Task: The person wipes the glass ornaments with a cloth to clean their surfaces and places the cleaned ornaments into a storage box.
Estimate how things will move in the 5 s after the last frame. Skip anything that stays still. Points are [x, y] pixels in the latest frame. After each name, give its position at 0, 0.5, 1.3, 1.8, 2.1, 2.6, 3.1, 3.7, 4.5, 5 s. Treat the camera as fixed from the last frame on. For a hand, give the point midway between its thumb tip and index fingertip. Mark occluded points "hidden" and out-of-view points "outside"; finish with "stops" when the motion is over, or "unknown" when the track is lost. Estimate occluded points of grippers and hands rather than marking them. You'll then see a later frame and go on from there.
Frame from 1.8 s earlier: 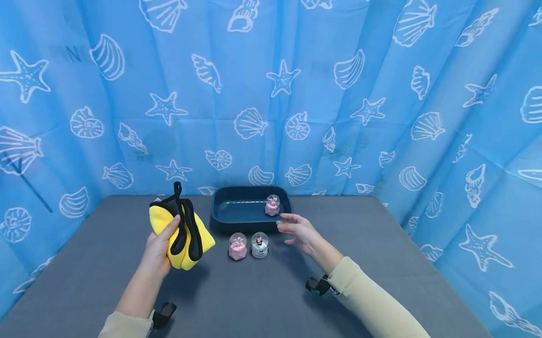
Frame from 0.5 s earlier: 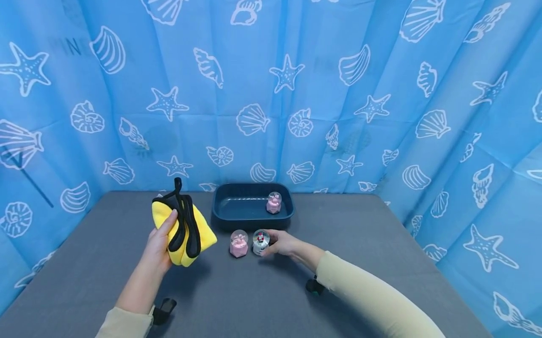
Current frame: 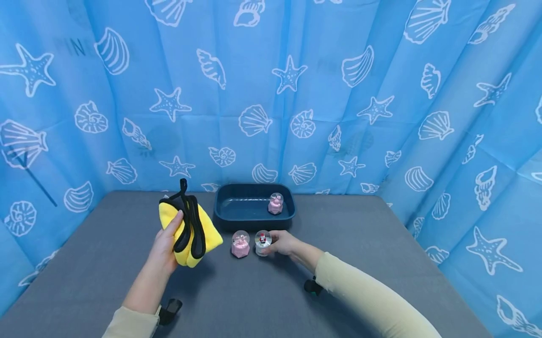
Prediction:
yellow cloth with black trim: [190, 230] [196, 231] [205, 230] [216, 230] [224, 231] [235, 236] [234, 238] [227, 232] [232, 237] [241, 239]
snow globe with white base: [263, 243] [270, 238] [270, 223] [262, 219] [257, 220] [254, 225] [252, 226] [247, 223] [255, 225] [257, 225]
left hand: [187, 212] [194, 211] [203, 211] [213, 209] [223, 210] [242, 218] [241, 219] [227, 212] [238, 223] [248, 224]
right hand: [266, 247] [272, 241] [272, 223] [263, 219] [259, 218] [251, 225] [251, 227] [253, 221] [257, 217] [262, 221]

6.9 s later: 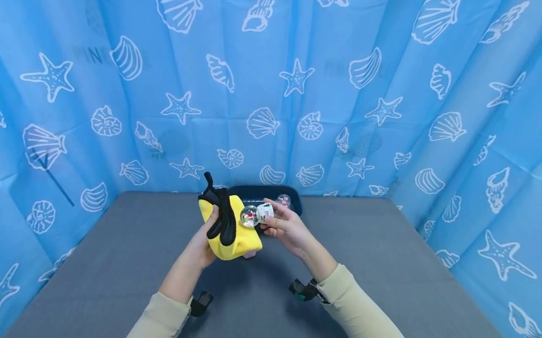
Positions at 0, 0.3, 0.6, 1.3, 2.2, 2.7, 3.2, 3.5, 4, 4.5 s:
yellow cloth with black trim: [229, 225] [242, 233] [240, 232] [233, 231] [239, 233] [243, 235] [244, 239] [236, 228] [248, 232] [247, 237]
snow globe with white base: [257, 215] [259, 217] [258, 219] [259, 220] [265, 216] [265, 212] [266, 217] [272, 222] hidden hidden
left hand: [231, 207] [247, 218] [246, 218] [237, 216] [246, 227] [250, 224] [251, 224] [240, 214] [256, 217] [255, 220]
right hand: [269, 209] [262, 214] [258, 217] [268, 214] [270, 213] [271, 211] [267, 213] [276, 209] [266, 224] [263, 233]

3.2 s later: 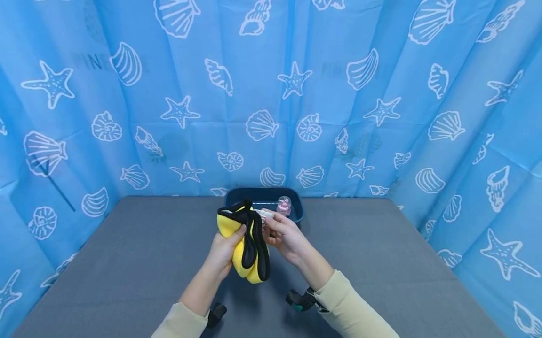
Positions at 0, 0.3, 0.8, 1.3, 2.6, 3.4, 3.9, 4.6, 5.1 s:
yellow cloth with black trim: [245, 241] [236, 230] [248, 234] [247, 239] [246, 235] [245, 235] [244, 234] [243, 234] [238, 232]
snow globe with white base: [266, 219] [272, 224] hidden hidden [260, 228] stops
left hand: [251, 227] [240, 217] [256, 219] [255, 223] [249, 216] [248, 221] unknown
right hand: [267, 215] [276, 211] [266, 227] [263, 235] [259, 229] [267, 221] [268, 221] [260, 226] [267, 224]

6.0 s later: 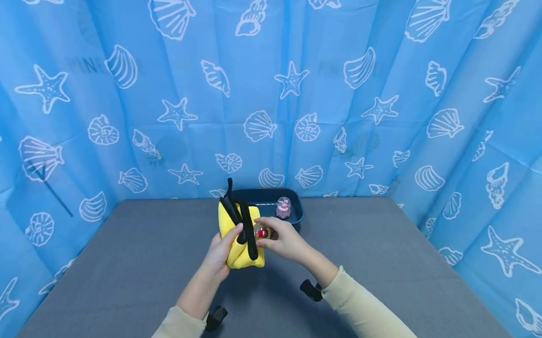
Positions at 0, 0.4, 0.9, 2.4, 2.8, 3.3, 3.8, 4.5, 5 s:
yellow cloth with black trim: [240, 233] [235, 235] [242, 233] [240, 233] [236, 229] [241, 232] [234, 229] [244, 233] [221, 232]
snow globe with white base: [261, 232] [259, 233] [262, 230] [264, 234] [262, 226] [263, 227] [266, 220] [266, 220] [268, 205]
left hand: [247, 226] [239, 218] [249, 221] [248, 225] [242, 221] [248, 224] [240, 221] [251, 227] [224, 220]
right hand: [260, 232] [265, 231] [261, 231] [268, 227] [270, 222] [270, 216] [277, 212] [273, 206] [276, 195]

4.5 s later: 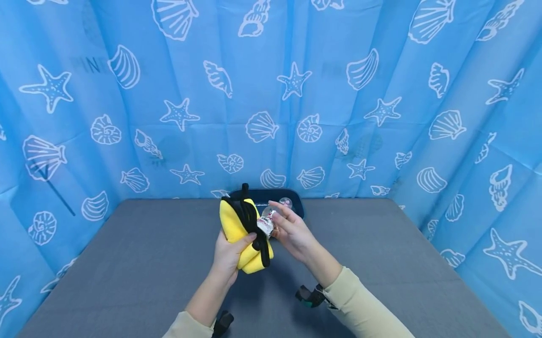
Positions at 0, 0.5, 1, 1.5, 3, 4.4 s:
yellow cloth with black trim: [246, 234] [223, 232] [213, 234] [209, 236] [207, 238] [198, 235]
snow globe with white base: [268, 221] [269, 206] [267, 201] [264, 204] [264, 208] [264, 208]
left hand: [252, 228] [225, 221] [215, 222] [211, 225] [207, 225] [194, 221]
right hand: [275, 207] [277, 196] [272, 194] [267, 200] [278, 198] [272, 223]

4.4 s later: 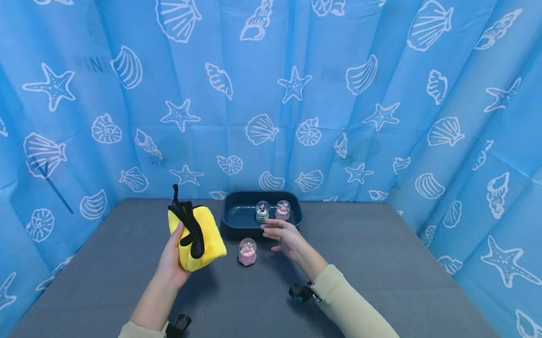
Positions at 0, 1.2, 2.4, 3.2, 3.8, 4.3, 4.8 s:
yellow cloth with black trim: [196, 236] [196, 235] [194, 235] [208, 234] [219, 229] [229, 227] [238, 229]
snow globe with pink base: [247, 252] [247, 252] [252, 247] [264, 225] [262, 223] [255, 221] [256, 226]
left hand: [192, 221] [192, 221] [187, 220] [201, 217] [215, 214] [231, 216] [247, 222]
right hand: [270, 225] [255, 245] [256, 243] [265, 221] [269, 218] [260, 217] [252, 229]

